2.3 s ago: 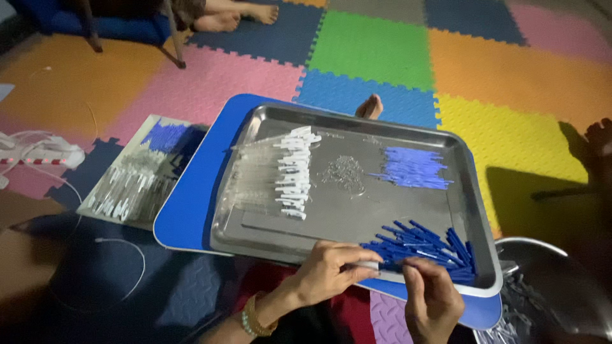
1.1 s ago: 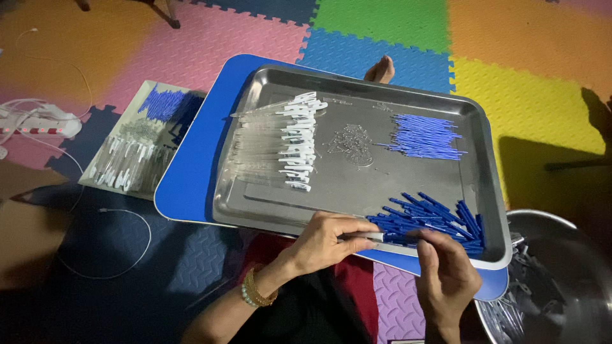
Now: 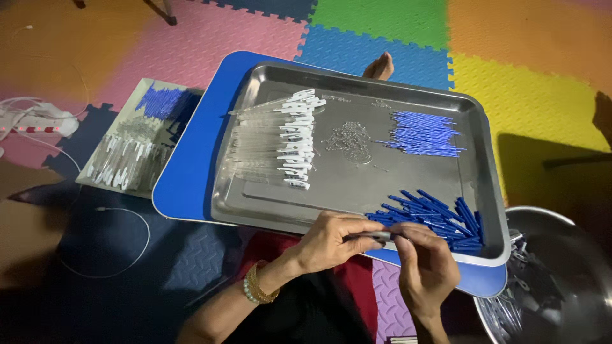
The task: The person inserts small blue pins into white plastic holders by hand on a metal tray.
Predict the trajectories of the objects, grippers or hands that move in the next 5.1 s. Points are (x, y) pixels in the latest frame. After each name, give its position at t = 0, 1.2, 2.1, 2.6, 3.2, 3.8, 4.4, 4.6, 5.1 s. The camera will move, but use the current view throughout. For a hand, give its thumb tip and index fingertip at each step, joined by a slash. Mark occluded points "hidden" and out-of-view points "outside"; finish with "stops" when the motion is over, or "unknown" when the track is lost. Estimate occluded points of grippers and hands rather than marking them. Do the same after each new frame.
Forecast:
clear pen barrel with white clip: (367, 236) (373, 224) (407, 240) hidden hidden hidden hidden hidden hidden
bunch of thin blue pen refills: hidden hidden hidden hidden (430, 151) (439, 155) (438, 158) (441, 164) (431, 168)
left hand: (380, 246)/(386, 228) (375, 225)/(388, 219) (398, 243)/(407, 242) (350, 186)/(353, 169) (353, 169)/(357, 170) (352, 162)/(354, 166) (340, 176)/(348, 175) (340, 180)/(347, 178) (355, 161)/(356, 155)
right hand: (399, 238)/(404, 236) (403, 215)/(396, 209) (440, 222)/(424, 228) (568, 265)/(575, 258) (384, 147)/(383, 141) (393, 159)/(390, 155) (391, 172)/(389, 166) (390, 173)/(389, 166) (373, 180)/(373, 175)

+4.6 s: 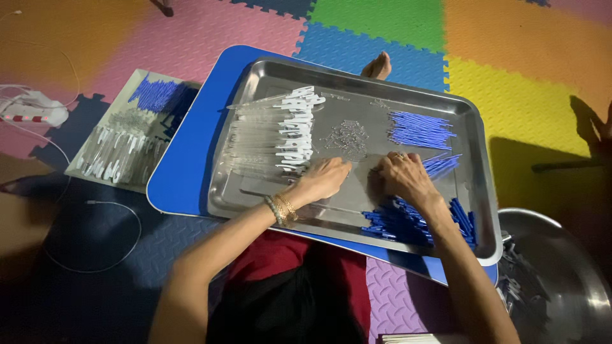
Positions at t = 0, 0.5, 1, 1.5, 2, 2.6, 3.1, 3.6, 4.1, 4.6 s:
thin blue pen refill: hidden (375, 180) (368, 184) (373, 185) (368, 191) (371, 190) (349, 202) (349, 204) (346, 208) (342, 207)
small metal spring: hidden (353, 159) (360, 169) (367, 173) (364, 172) (367, 178) (334, 198) (335, 201) hidden hidden
clear pen barrel with white clip: hidden hidden hidden hidden hidden (284, 182) (304, 192) (308, 196) (309, 202) (320, 205)
left hand: (337, 180)/(344, 177) (353, 161)/(354, 155) (359, 168)/(359, 159) (365, 174)/(366, 167) (365, 171)/(366, 170) (292, 186)/(293, 181) (309, 199)/(310, 192) (313, 203)/(313, 196) (317, 209)/(322, 199) (329, 208)/(339, 201)
right hand: (386, 174)/(385, 167) (371, 181)/(371, 175) (370, 182)/(367, 180) (374, 182)/(377, 173) (364, 198)/(361, 196) (369, 198)/(366, 195) (357, 211)/(352, 206) (364, 213)/(356, 209) (376, 213)/(361, 210) (364, 212)/(351, 204)

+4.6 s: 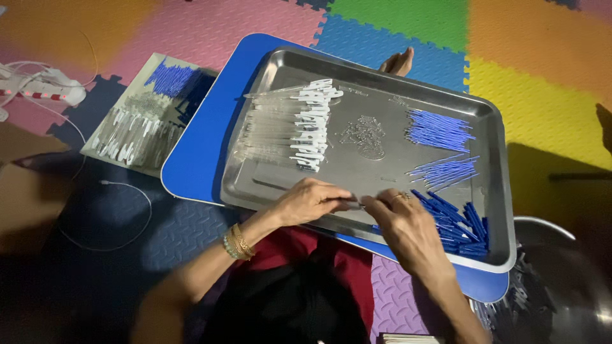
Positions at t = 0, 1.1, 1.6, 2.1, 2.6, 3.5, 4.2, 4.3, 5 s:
clear pen barrel with white clip: (335, 201) (358, 183) (360, 181) (373, 193) (374, 202) (376, 206) (375, 207) (375, 208) (382, 209)
dark blue pen plunger: hidden (396, 196) (397, 199) (422, 193) (416, 201) (414, 202) (411, 204) (411, 205) hidden
left hand: (343, 205)/(354, 198) (372, 199)/(373, 183) (382, 189)/(379, 185) (373, 199)/(386, 180) (371, 203)/(385, 193) (374, 207)/(387, 201) (374, 206)/(386, 204) (375, 207)/(386, 205) (385, 208)/(395, 207)
right hand: (379, 210)/(367, 201) (392, 204)/(394, 198) (397, 207)/(400, 199) (447, 199)/(442, 193) (437, 203)/(433, 197) (421, 201)/(423, 191) (421, 202)/(420, 189) (418, 201)/(420, 192) (408, 215)/(408, 202)

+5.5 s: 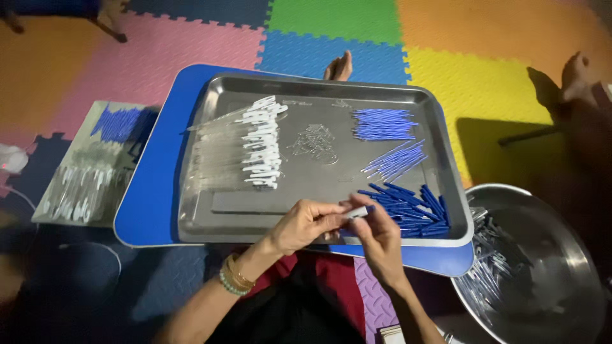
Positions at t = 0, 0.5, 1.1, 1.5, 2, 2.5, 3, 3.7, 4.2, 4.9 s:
thin blue pen refill: hidden hidden hidden (399, 175) (375, 201) (350, 199) (349, 199) (345, 199) (342, 198) (305, 201)
small metal spring: hidden hidden hidden hidden (340, 170) (337, 180) (337, 182) (334, 187) (332, 191) (294, 197)
left hand: (346, 218)/(356, 215) (320, 213)/(325, 194) (318, 207)/(321, 198) (352, 190)/(348, 185) (340, 172)/(344, 170) (338, 177)/(339, 174) (335, 177)/(339, 175) (330, 182)/(334, 181) (323, 199)/(327, 189) (255, 191)/(255, 182)
right hand: (356, 219)/(354, 196) (532, 233)/(517, 232) (421, 191)/(422, 185) (407, 190)/(402, 178) (375, 202)/(374, 196) (351, 207)/(350, 203) (350, 207)/(350, 202) (350, 206)/(350, 195) (344, 204)/(342, 199) (307, 204)/(305, 202)

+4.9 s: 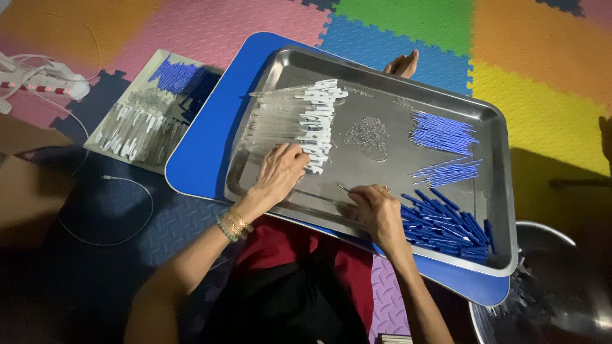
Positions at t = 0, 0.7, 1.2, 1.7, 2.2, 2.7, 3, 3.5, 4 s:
clear pen barrel with white clip: (297, 166) (325, 183) (343, 178) (343, 187) (358, 186) (366, 201) (370, 206) (372, 213) (372, 205)
dark blue pen plunger: hidden hidden hidden (411, 200) (412, 186) (403, 198) (403, 205) (417, 200) (420, 203)
left hand: (301, 170)/(304, 162) (333, 184)/(337, 183) (350, 183)/(351, 174) (352, 184)/(355, 170) (366, 185)/(372, 173) (378, 215)/(390, 190) (378, 215)/(394, 195) (374, 222)/(392, 199) (370, 218)/(382, 199)
right hand: (352, 196)/(351, 193) (365, 192)/(358, 194) (432, 146)/(431, 140) (413, 204)/(412, 200) (412, 193)/(409, 186) (409, 204)/(404, 196) (408, 210)/(402, 204) (427, 197)/(421, 187) (424, 201)/(424, 191)

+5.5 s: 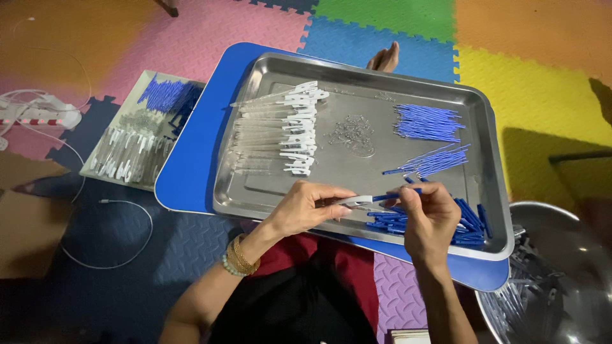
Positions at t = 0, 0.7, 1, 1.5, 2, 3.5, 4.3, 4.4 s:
clear pen barrel with white clip: (347, 201) (348, 200) (351, 203) (356, 202) (369, 196) hidden hidden hidden
left hand: (349, 213)/(357, 195) (350, 211)/(358, 194) (353, 212)/(361, 197) (357, 213)/(365, 195) (374, 207)/(382, 190) (294, 181)/(293, 174) (337, 153)/(338, 154) (334, 152)/(334, 154)
right hand: (403, 188)/(405, 191) (397, 193)/(401, 188) (394, 194)/(400, 194) (388, 195)/(403, 192) (390, 199)/(400, 187) (443, 180)/(443, 168) (441, 182)/(440, 177) (442, 181)/(441, 178)

